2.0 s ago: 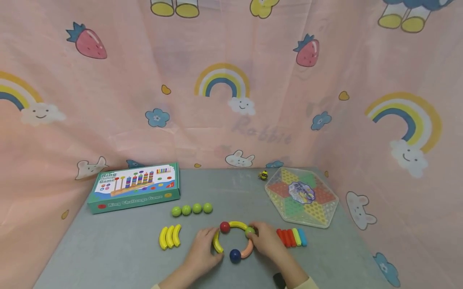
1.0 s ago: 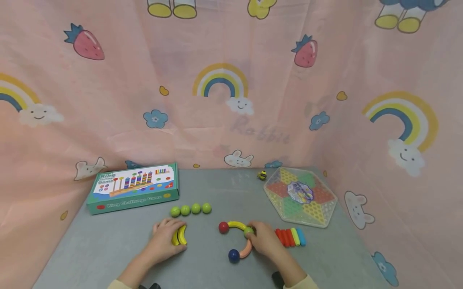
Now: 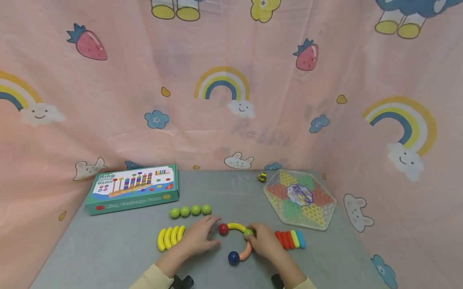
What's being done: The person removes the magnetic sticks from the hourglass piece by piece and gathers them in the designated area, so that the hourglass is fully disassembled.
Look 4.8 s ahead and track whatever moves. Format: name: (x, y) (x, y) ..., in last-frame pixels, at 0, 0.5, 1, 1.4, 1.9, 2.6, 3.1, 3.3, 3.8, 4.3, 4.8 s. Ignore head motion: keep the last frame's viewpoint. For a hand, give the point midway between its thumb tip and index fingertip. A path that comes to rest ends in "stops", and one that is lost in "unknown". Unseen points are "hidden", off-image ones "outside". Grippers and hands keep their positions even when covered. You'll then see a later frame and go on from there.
red magnetic ball: (224, 230) (224, 229) (223, 227) (216, 206) stops
yellow curved magnetic stick: (237, 226) (237, 226) (237, 226) (237, 226) (237, 226) (234, 231) (231, 232) (225, 228) (223, 233) (213, 233) (195, 232)
green magnetic ball: (248, 234) (248, 234) (248, 234) (248, 234) (248, 234) (246, 235) (242, 233) (243, 233) (244, 234) (238, 231) (236, 231)
peach curved magnetic stick: (247, 252) (247, 252) (247, 252) (247, 252) (247, 252) (248, 253) (247, 253) (247, 253) (248, 247) (248, 240) (248, 237)
dark blue magnetic ball: (234, 258) (234, 258) (234, 258) (234, 258) (233, 258) (237, 263) (239, 263) (239, 263) (239, 263) (249, 258) (252, 256)
left hand: (228, 229) (235, 229) (233, 225) (227, 205) (226, 206) (237, 221) (238, 231) (233, 229) (235, 234) (225, 234) (207, 233)
right hand: (252, 232) (252, 232) (252, 232) (252, 233) (252, 233) (249, 232) (248, 233) (247, 233) (254, 252) (255, 243) (255, 241)

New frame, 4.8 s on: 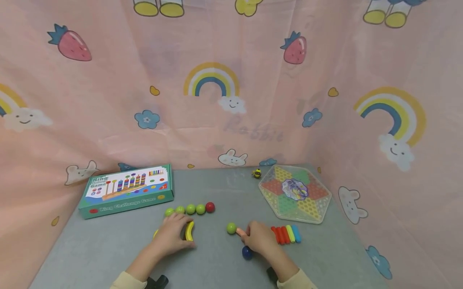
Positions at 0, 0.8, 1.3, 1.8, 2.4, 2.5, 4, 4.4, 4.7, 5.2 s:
green magnetic ball: (231, 228) (227, 228) (223, 233) (223, 233) (220, 220) (219, 217) (222, 207) stops
peach curved magnetic stick: (243, 234) (240, 233) (237, 232) (237, 233) (237, 232) (237, 233) (236, 233) (237, 234) (229, 239) (227, 243)
dark blue magnetic ball: (247, 253) (244, 252) hidden hidden hidden hidden hidden (246, 241) (245, 238) (244, 237)
left hand: (202, 232) (205, 227) (230, 232) (231, 234) (228, 220) (228, 217) (235, 205) (237, 225) (237, 243) (237, 245)
right hand: (250, 238) (245, 239) (245, 236) (243, 235) (241, 234) (241, 234) (240, 235) (249, 241) (247, 239) (246, 239)

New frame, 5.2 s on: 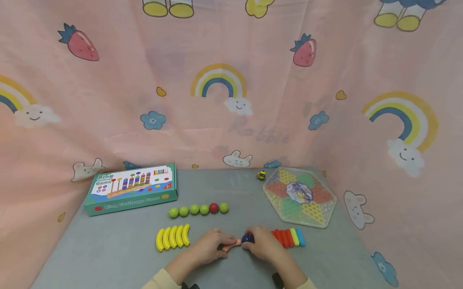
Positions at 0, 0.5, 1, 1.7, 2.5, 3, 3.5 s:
peach curved magnetic stick: (231, 245) (233, 250) (236, 258) (231, 252) (197, 232) (191, 234) hidden
dark blue magnetic ball: (247, 238) (250, 241) (252, 240) (253, 240) (252, 240) (251, 235) (238, 207)
left hand: (240, 247) (245, 250) (244, 257) (243, 255) (212, 230) (205, 233) (220, 232)
right hand: (249, 241) (253, 241) (255, 240) (255, 240) (254, 241) (253, 235) (242, 207)

